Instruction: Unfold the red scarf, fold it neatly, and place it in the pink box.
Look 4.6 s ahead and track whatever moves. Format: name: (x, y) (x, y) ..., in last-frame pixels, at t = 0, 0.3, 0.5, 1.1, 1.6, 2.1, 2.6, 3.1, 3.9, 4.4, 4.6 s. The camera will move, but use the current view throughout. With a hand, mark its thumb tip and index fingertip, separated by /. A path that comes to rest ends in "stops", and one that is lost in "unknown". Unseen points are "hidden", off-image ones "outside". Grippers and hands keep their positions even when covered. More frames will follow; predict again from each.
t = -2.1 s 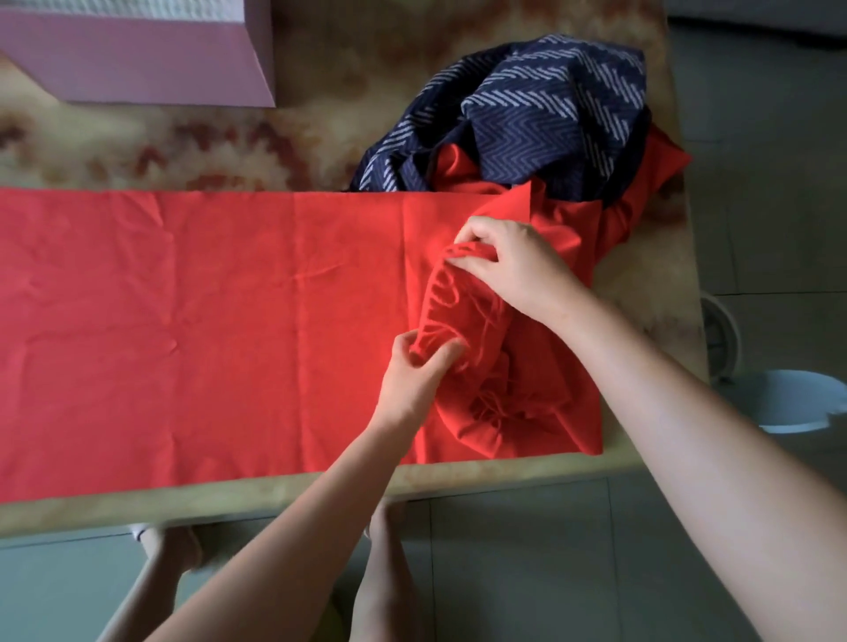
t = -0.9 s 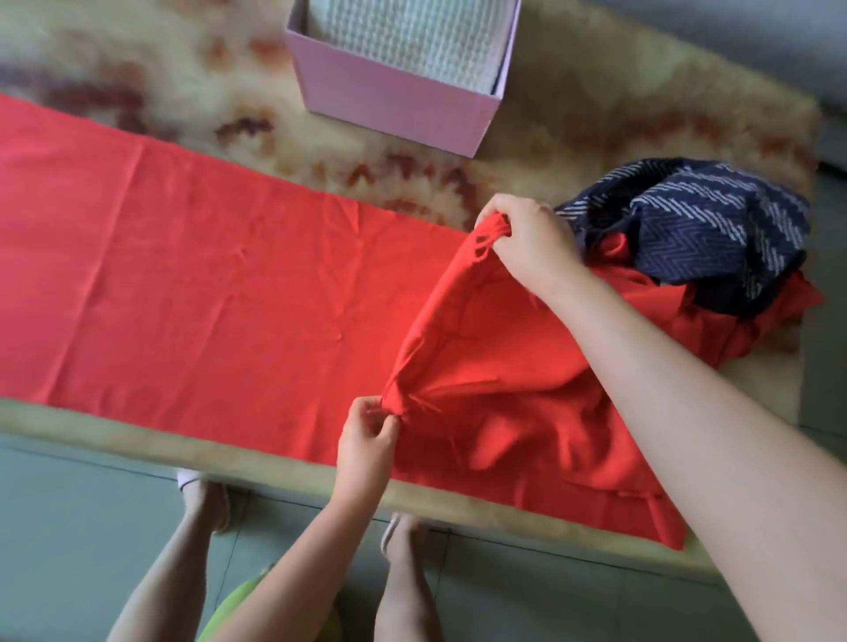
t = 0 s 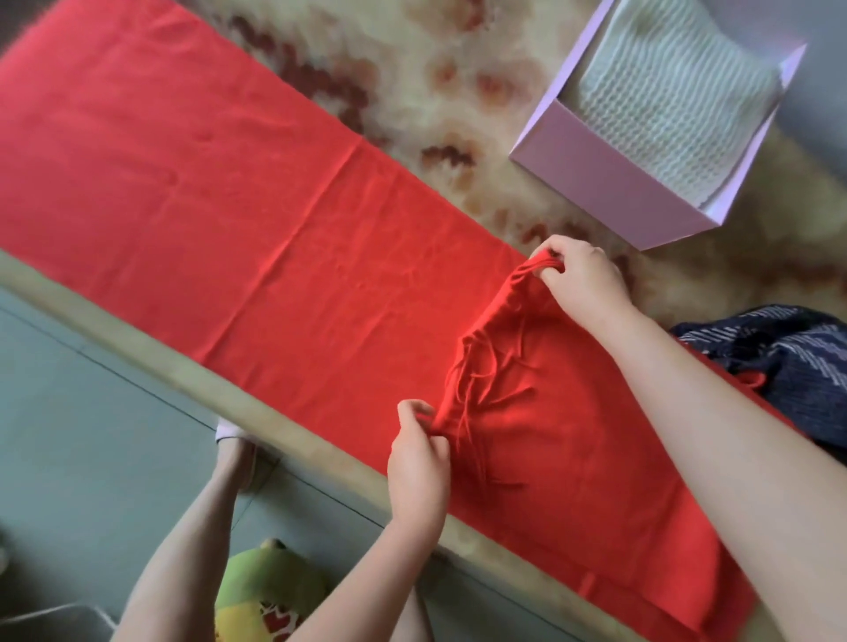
red fringed scarf: (384, 304) (379, 305) (368, 299) (307, 280) (214, 213) (186, 186) (183, 176) (173, 178) (179, 202) (167, 197) (161, 208)
left hand: (431, 443)/(430, 411) (384, 438)/(409, 435) (350, 399)/(356, 398) (121, 296)/(114, 271) outside outside outside outside outside outside outside
right hand: (537, 267)/(530, 265) (527, 252)/(515, 251) (481, 212)/(476, 214) (282, 74)/(283, 76) outside outside outside outside outside outside outside

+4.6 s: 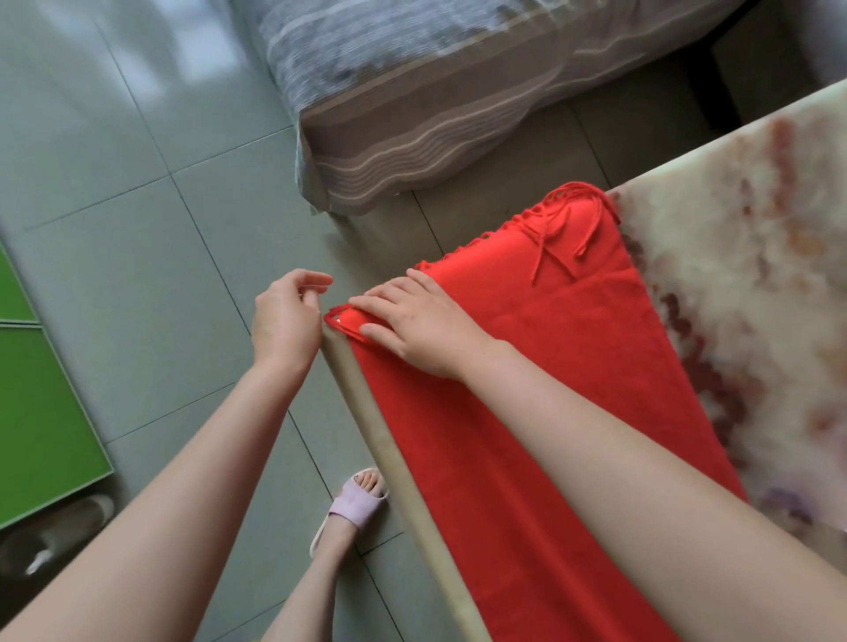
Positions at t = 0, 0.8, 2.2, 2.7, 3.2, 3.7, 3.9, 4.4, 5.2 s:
red fringed scarf: (529, 443) (532, 433) (547, 427) (553, 429) (552, 428) (552, 431) (532, 440) (532, 440) (517, 456)
left hand: (305, 287)/(328, 278) (348, 277)/(347, 279) (427, 314)/(426, 263) (397, 286)/(357, 272) (389, 284)/(354, 262) (384, 281)/(344, 253) (416, 297)/(402, 257) (551, 515)/(564, 453) (643, 373)/(664, 347)
right hand: (360, 322)/(353, 296) (510, 229)/(518, 214) (582, 229)/(588, 195) (582, 220)/(599, 214) (593, 212)/(608, 196) (593, 217)/(604, 189) (545, 285)/(558, 245) (632, 484)/(659, 435) (716, 462)/(724, 457)

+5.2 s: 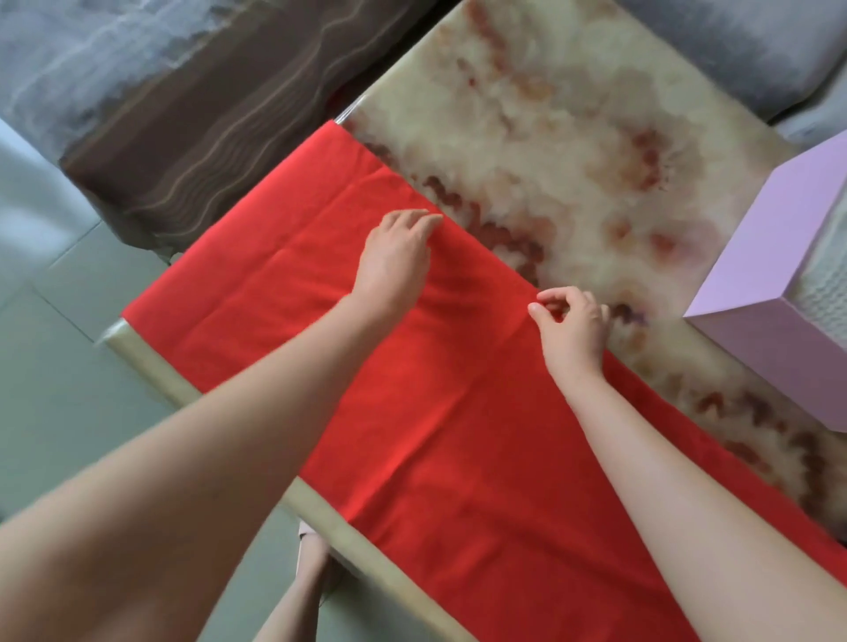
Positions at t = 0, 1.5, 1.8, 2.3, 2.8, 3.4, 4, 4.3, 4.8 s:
red fringed scarf: (457, 404) (455, 417) (456, 435) (445, 427) (445, 432) (449, 410) (474, 439) (473, 442) (469, 447)
left hand: (419, 249)/(434, 221) (511, 391)/(500, 331) (592, 412)/(600, 352) (603, 418)/(612, 355) (620, 453)/(618, 387) (699, 503)/(723, 449) (745, 467)/(743, 451) (751, 452)/(737, 438) (752, 449)/(740, 438)
right hand: (533, 302)/(540, 296) (596, 391)/(611, 361) (670, 426)/(675, 418) (691, 414)/(691, 422) (700, 463)/(711, 438) (815, 565)/(836, 537) outside outside outside

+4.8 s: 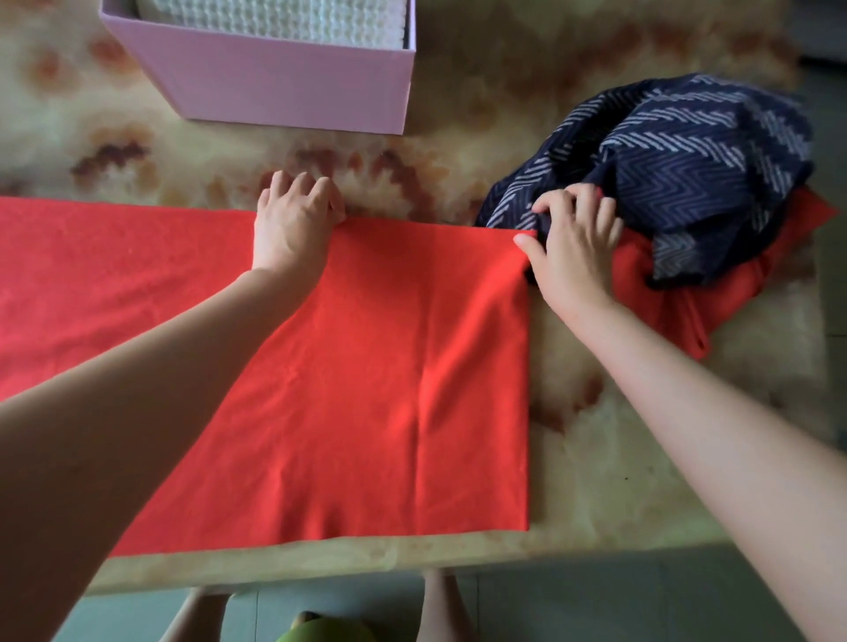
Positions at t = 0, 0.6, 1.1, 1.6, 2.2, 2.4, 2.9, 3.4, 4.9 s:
red fringed scarf: (285, 377) (318, 393) (350, 393) (357, 388) (394, 412) (426, 414) (504, 420) (504, 425) (300, 401)
left hand: (333, 203)/(329, 201) (410, 213)/(404, 202) (518, 252)/(495, 224) (526, 257)/(523, 209) (559, 257)/(579, 236) (599, 261)/(624, 223) (681, 259)/(706, 239) (660, 264)/(698, 254) (391, 225)/(412, 206)
right hand: (520, 235)/(541, 215) (520, 392)/(538, 393) (508, 429)/(524, 445) (510, 433)/(525, 442) (537, 450)/(560, 460) (581, 455)/(603, 465) (642, 465)/(661, 473) (644, 515)/(663, 521) (353, 531)/(383, 519)

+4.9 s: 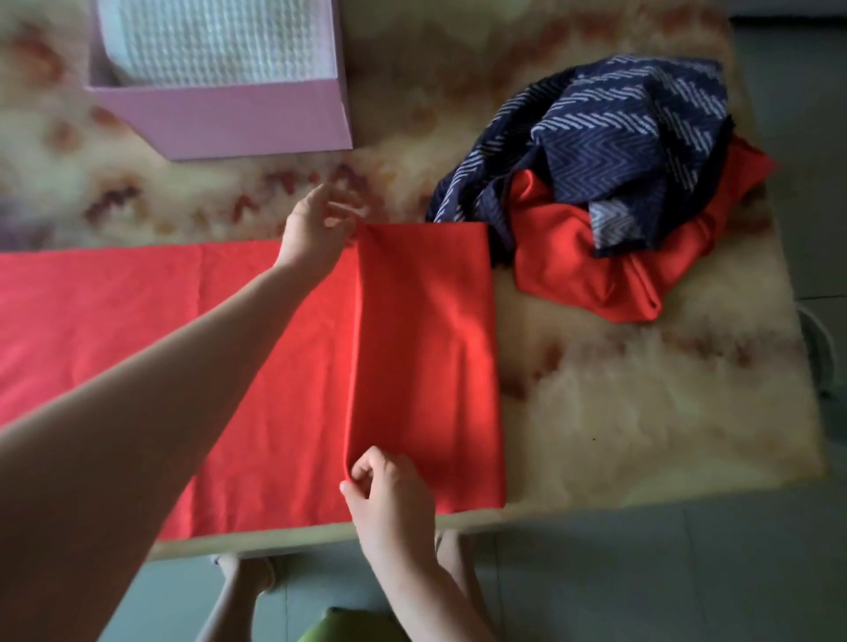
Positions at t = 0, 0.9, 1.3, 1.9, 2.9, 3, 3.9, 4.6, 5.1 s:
red fringed scarf: (271, 384) (177, 386) (175, 382) (175, 379) (86, 390) (78, 390) (66, 382) (38, 398) (38, 398)
left hand: (344, 227)/(357, 208) (298, 330)/(263, 314) (319, 433)/(294, 449) (306, 480)/(296, 481) outside outside outside outside outside
right hand: (329, 497)/(353, 483) (334, 259)/(276, 247) (306, 267)/(288, 266) (297, 270)/(275, 262) outside outside outside outside outside

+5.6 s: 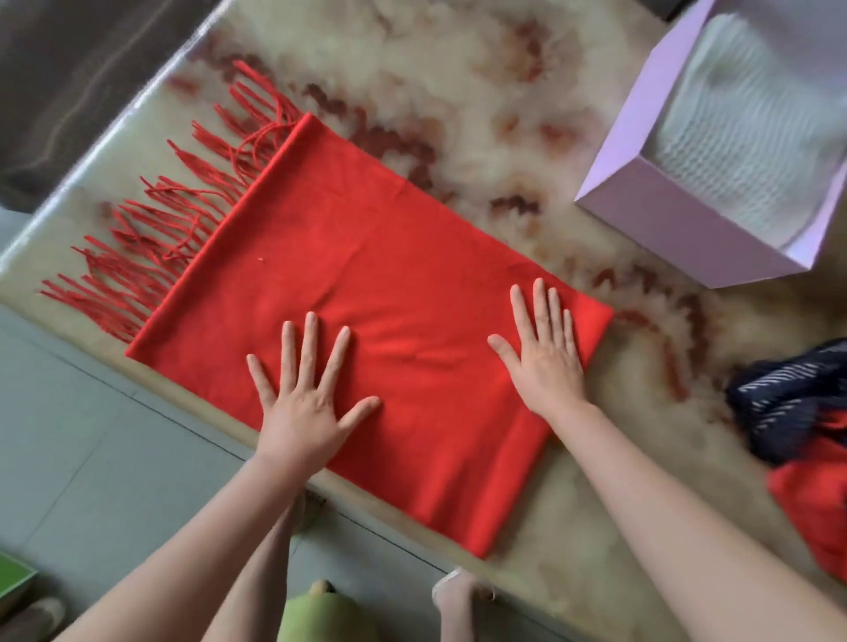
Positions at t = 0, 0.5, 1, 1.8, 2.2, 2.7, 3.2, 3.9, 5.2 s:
red fringed scarf: (364, 318) (364, 318) (373, 311) (405, 332) (530, 401) (562, 419) (500, 400) (452, 365) (449, 366)
left hand: (376, 395)/(342, 327) (495, 483)/(487, 410) (518, 539)/(499, 495) (516, 526)/(514, 524) (661, 606)/(653, 602) (632, 588)/(634, 576) (474, 499)/(459, 496) (342, 420)/(315, 410) (392, 426)/(398, 389)
right hand: (494, 337)/(525, 290) (515, 398)/(536, 348) (576, 317)/(599, 325) (600, 328)/(617, 335) (708, 392)/(727, 402) (747, 402)/(770, 370) (601, 279)/(598, 254) (481, 220)/(484, 197) (428, 310)/(459, 247)

